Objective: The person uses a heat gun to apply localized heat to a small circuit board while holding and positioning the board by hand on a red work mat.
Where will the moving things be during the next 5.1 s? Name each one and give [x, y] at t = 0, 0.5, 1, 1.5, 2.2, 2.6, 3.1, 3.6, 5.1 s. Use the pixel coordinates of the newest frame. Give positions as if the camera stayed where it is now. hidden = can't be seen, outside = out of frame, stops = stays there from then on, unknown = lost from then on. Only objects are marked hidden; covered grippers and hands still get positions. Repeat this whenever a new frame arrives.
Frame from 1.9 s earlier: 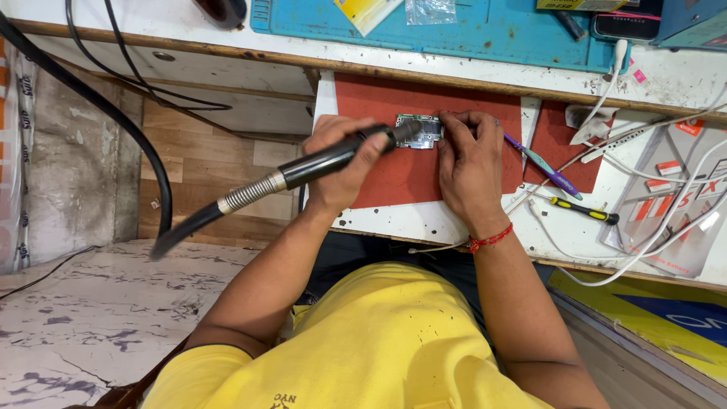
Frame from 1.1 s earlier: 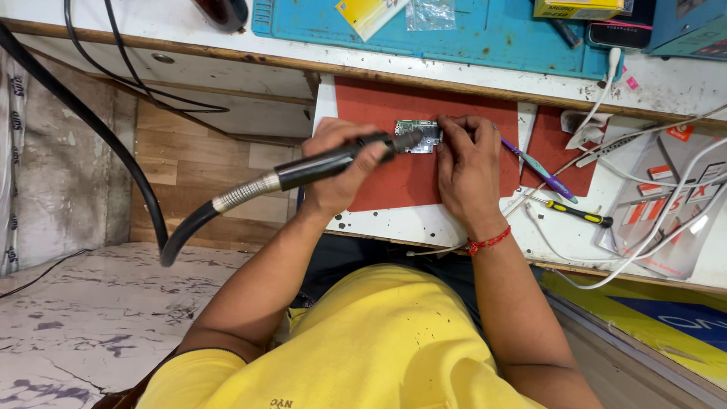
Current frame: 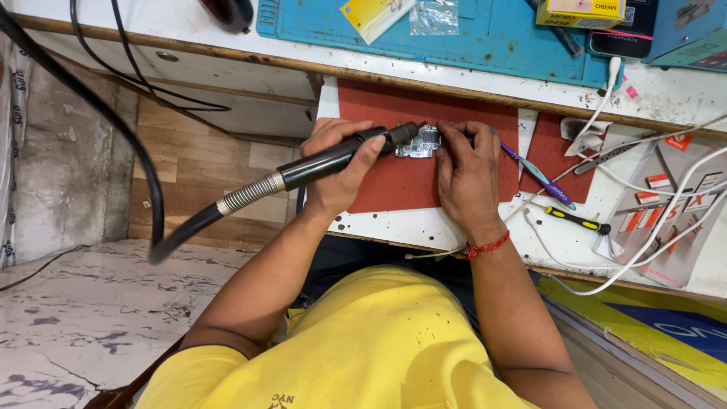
black heat gun with hose: [332, 160] [332, 160] [339, 166] [343, 170] [343, 170] [338, 166] [344, 169] [339, 166] [334, 162]

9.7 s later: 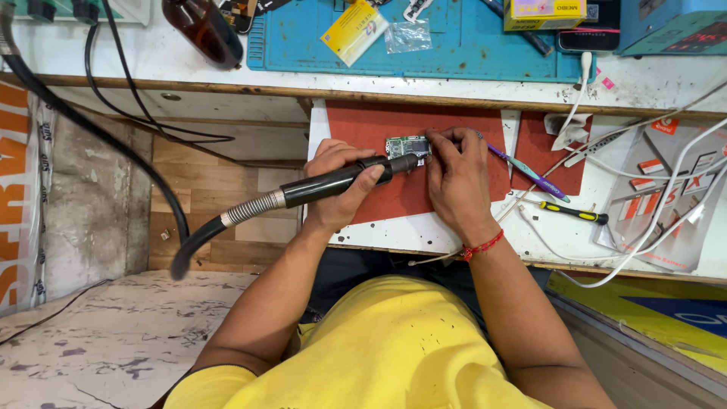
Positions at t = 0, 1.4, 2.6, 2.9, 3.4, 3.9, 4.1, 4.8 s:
black heat gun with hose: [334, 182] [331, 181] [331, 180] [319, 174] [323, 177] [332, 182] [328, 179] [334, 184]

